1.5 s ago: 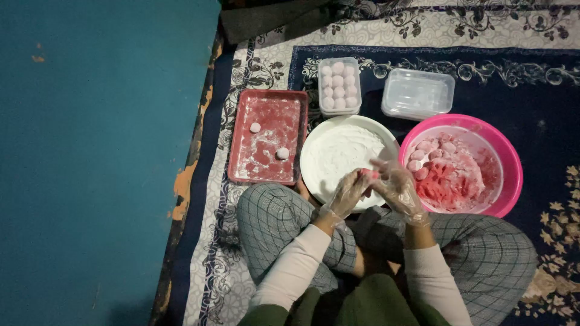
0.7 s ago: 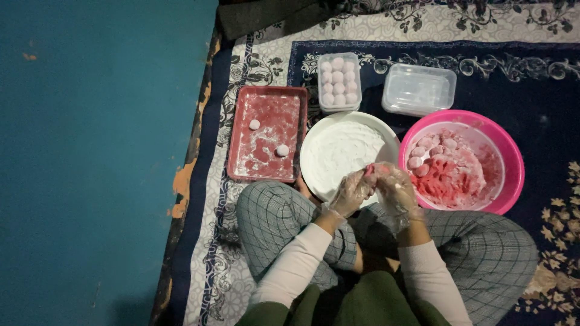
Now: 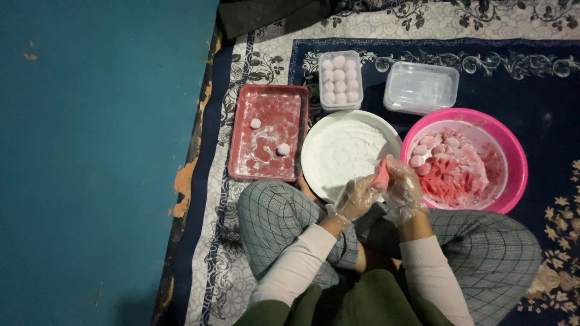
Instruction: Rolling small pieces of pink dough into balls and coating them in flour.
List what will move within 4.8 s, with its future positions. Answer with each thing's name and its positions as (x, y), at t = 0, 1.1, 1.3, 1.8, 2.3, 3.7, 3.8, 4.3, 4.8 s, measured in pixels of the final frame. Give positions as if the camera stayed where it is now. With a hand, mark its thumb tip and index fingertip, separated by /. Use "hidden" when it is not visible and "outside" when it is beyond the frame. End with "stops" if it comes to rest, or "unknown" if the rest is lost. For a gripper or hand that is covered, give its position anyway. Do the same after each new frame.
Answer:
piece of pink dough: (382, 176) (366, 171) (370, 171) (368, 167) (370, 171) (380, 175) (375, 174) (363, 167) (365, 166)
left hand: (385, 186)/(380, 175) (365, 163)/(375, 190) (370, 168)/(371, 184) (361, 171)/(366, 162) (374, 165)/(369, 175) (371, 185)/(372, 180) (373, 178)/(365, 185) (362, 174)/(361, 166) (363, 160)/(367, 163)
right hand: (391, 159)/(387, 182) (374, 178)/(368, 170) (364, 179)/(373, 164) (364, 172)/(367, 161) (371, 171)/(364, 169) (387, 171)/(387, 172) (380, 170)/(383, 168) (362, 178)/(364, 164) (385, 166)/(380, 155)

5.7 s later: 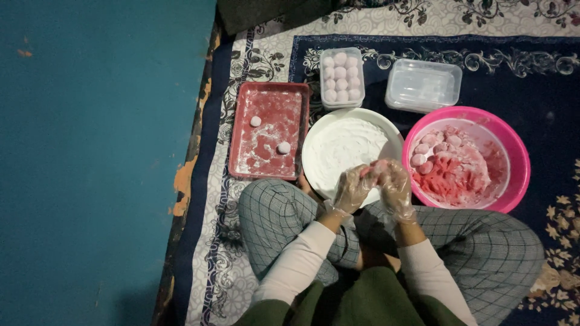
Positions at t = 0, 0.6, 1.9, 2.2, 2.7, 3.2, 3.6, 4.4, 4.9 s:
piece of pink dough: (375, 168) (382, 174) (366, 168) (365, 166) (372, 172) (383, 176) (387, 175) (360, 165) (368, 173)
left hand: (378, 168)/(372, 177) (377, 177)/(373, 190) (368, 160)/(373, 177) (366, 166)/(367, 182) (375, 171)/(375, 182) (383, 175)/(377, 176) (377, 192)/(376, 183) (363, 159)/(369, 185) (376, 176)/(375, 178)
right hand: (372, 167)/(371, 166) (386, 157)/(384, 169) (393, 167)/(380, 165) (366, 168)/(362, 176) (366, 178)/(366, 173) (391, 159)/(385, 166) (397, 152)/(389, 160) (366, 174)/(367, 164) (365, 166)/(362, 170)

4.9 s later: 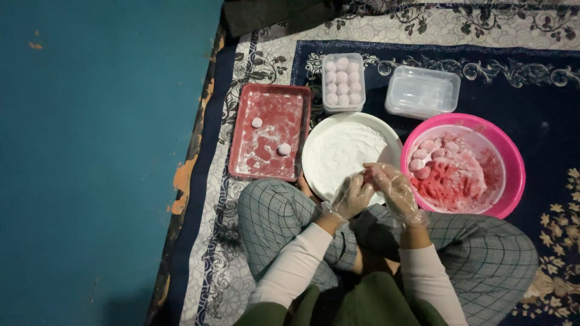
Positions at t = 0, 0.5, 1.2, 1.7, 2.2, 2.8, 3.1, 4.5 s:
piece of pink dough: (368, 175) (364, 170) (374, 178) (381, 179) (378, 168) (368, 171) (362, 168) (370, 177)
left hand: (376, 179)/(375, 180) (372, 170)/(370, 178) (378, 174)/(380, 184) (389, 186)/(380, 193) (356, 187)/(365, 185) (355, 165)/(369, 182) (359, 159)/(367, 177) (370, 171)/(376, 180)
right hand: (366, 167)/(362, 171) (369, 171)/(364, 161) (378, 173)/(372, 169) (381, 163)/(378, 163) (391, 162)/(388, 162) (371, 171)/(372, 165) (371, 175)/(366, 171) (370, 168)/(371, 175)

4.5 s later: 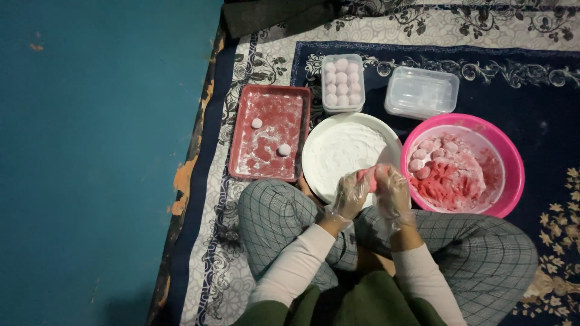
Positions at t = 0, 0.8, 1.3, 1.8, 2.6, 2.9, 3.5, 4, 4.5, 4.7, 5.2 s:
piece of pink dough: (370, 177) (379, 177) (371, 170) (357, 163) (363, 172) (366, 176) (376, 176) (381, 178) (374, 171) (371, 169) (367, 169)
left hand: (370, 171)/(375, 180) (372, 178)/(371, 183) (357, 168)/(365, 189) (366, 165)/(366, 175) (370, 175)/(367, 179) (370, 170)/(368, 185) (376, 177)/(372, 187) (380, 185)/(374, 182) (362, 167)/(371, 195) (361, 166)/(371, 194) (368, 167)/(376, 182)
right hand: (369, 167)/(371, 175) (393, 156)/(388, 167) (367, 167)/(375, 159) (375, 170)/(370, 163) (363, 170)/(360, 168) (369, 169)/(367, 175) (380, 160)/(379, 173) (391, 155)/(389, 166) (380, 167)/(384, 155) (373, 169)/(383, 152) (377, 171)/(376, 166)

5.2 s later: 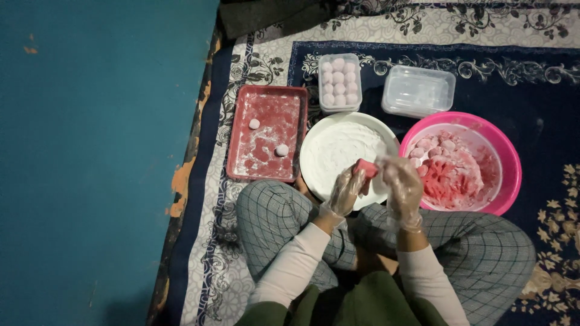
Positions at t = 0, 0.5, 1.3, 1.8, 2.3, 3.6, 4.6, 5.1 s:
piece of pink dough: (365, 168) (368, 166) (373, 179) (380, 180) (379, 174) (364, 171) (375, 177) (382, 178)
left hand: (367, 166)/(375, 180) (368, 169)/(366, 171) (371, 175)/(369, 186) (369, 179)/(367, 192) (366, 177)/(372, 193) (370, 170)/(368, 177) (370, 182)/(365, 179) (369, 182)/(367, 190)
right hand: (375, 169)/(374, 165) (369, 166)/(366, 163) (380, 161)/(375, 176) (392, 158)/(387, 166) (415, 167)/(400, 157) (371, 168)/(366, 158) (381, 163)/(379, 172) (390, 157)/(389, 165)

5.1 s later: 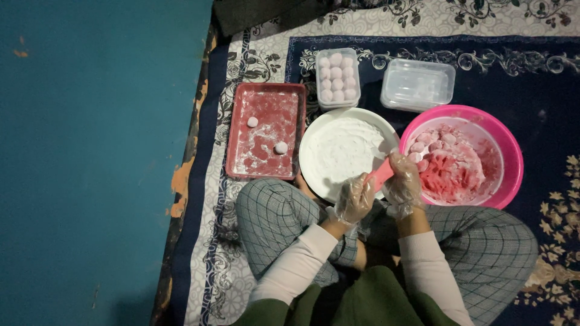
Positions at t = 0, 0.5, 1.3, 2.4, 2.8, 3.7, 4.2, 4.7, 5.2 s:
piece of pink dough: (382, 173) (376, 169) (359, 161) (366, 168) (367, 173) (373, 169) (365, 162) (356, 162) (365, 167)
left hand: (369, 178)/(367, 186) (372, 179)/(370, 183) (359, 157)/(361, 177) (363, 165)/(363, 176) (365, 168)/(366, 167) (364, 175)/(361, 165) (361, 159)/(367, 177) (353, 159)/(364, 167) (369, 162)/(370, 180)
right hand: (390, 152)/(389, 160) (387, 158)/(386, 153) (374, 176)/(365, 172) (363, 171)/(361, 167) (375, 159)/(372, 170) (383, 157)/(385, 162) (368, 162)/(374, 159) (376, 176)/(367, 167) (368, 165)/(361, 162)

